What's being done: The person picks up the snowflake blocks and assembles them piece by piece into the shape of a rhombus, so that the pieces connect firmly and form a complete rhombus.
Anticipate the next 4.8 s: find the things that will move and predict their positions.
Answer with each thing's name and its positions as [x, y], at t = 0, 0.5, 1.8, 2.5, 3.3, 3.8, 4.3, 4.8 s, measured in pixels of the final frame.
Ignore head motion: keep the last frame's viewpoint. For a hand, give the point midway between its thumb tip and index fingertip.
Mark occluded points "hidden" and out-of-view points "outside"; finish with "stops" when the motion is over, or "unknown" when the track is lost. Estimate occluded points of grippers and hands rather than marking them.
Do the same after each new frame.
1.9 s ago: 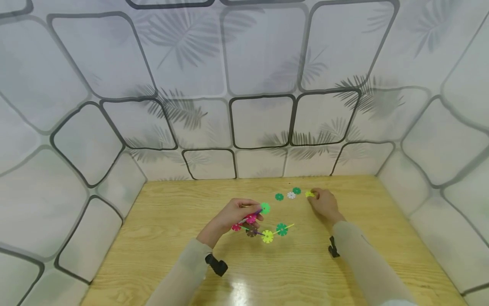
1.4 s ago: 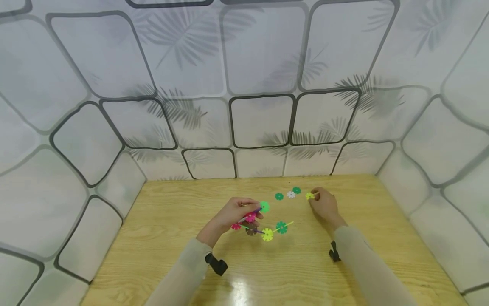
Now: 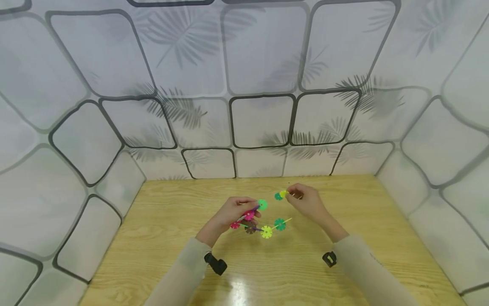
yellow snowflake block: [283, 194] [277, 197] [271, 204] [269, 204] [270, 203] [268, 205] stops
right hand: [286, 195] [279, 199] [273, 205] [269, 207] [269, 205] [268, 206] [281, 193] [294, 188]

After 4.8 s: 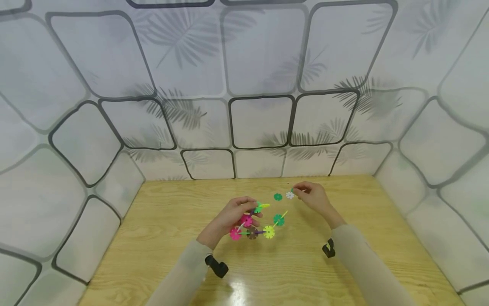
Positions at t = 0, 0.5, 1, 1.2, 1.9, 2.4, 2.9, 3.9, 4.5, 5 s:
green snowflake block: [295, 190] [295, 190] [295, 190] [295, 191] [295, 192] [299, 196] [292, 194] [276, 202] [271, 206] [269, 206]
right hand: [294, 189] [297, 191] [297, 191] [297, 191] [296, 192] [297, 196] [293, 193] [275, 198] [271, 201] [269, 203]

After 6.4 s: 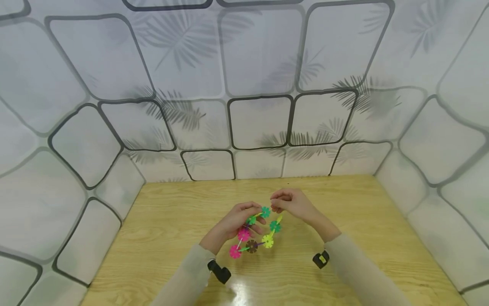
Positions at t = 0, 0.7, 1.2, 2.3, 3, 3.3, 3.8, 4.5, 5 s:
white snowflake block: [289, 196] [289, 196] [289, 196] [289, 196] [292, 197] [290, 199] [282, 198] [272, 200] [269, 202]
right hand: [271, 201] [284, 192] [289, 193] [287, 196] [291, 196] [291, 197] [282, 196] [271, 200] [268, 203]

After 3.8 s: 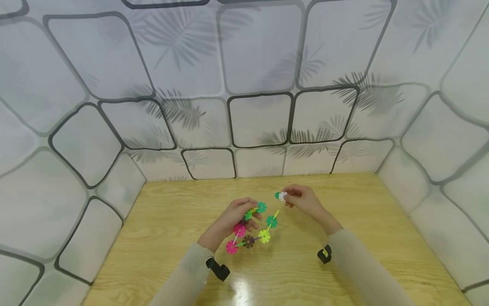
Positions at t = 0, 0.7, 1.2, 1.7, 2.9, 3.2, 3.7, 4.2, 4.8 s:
multicolored snowflake block assembly: [253, 229] [252, 228] [252, 227] [253, 227] [270, 237] stops
yellow snowflake block: [254, 210] [253, 209] [253, 208] [254, 209] [261, 219] stops
white snowflake block: [283, 196] [273, 199] [270, 201] [269, 202] [267, 202] stops
right hand: [283, 194] [272, 198] [269, 201] [268, 202] [269, 195] [277, 189] [281, 193] stops

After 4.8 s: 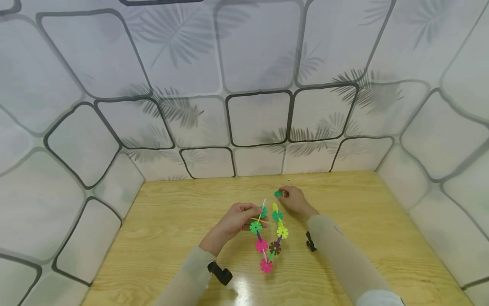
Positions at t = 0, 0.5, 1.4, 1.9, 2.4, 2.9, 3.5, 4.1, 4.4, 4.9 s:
green snowflake block: [278, 194] [279, 195] [273, 191] [271, 190] [269, 193] [269, 193] [268, 194] stops
right hand: [279, 194] [279, 195] [274, 186] [269, 186] [268, 187] stops

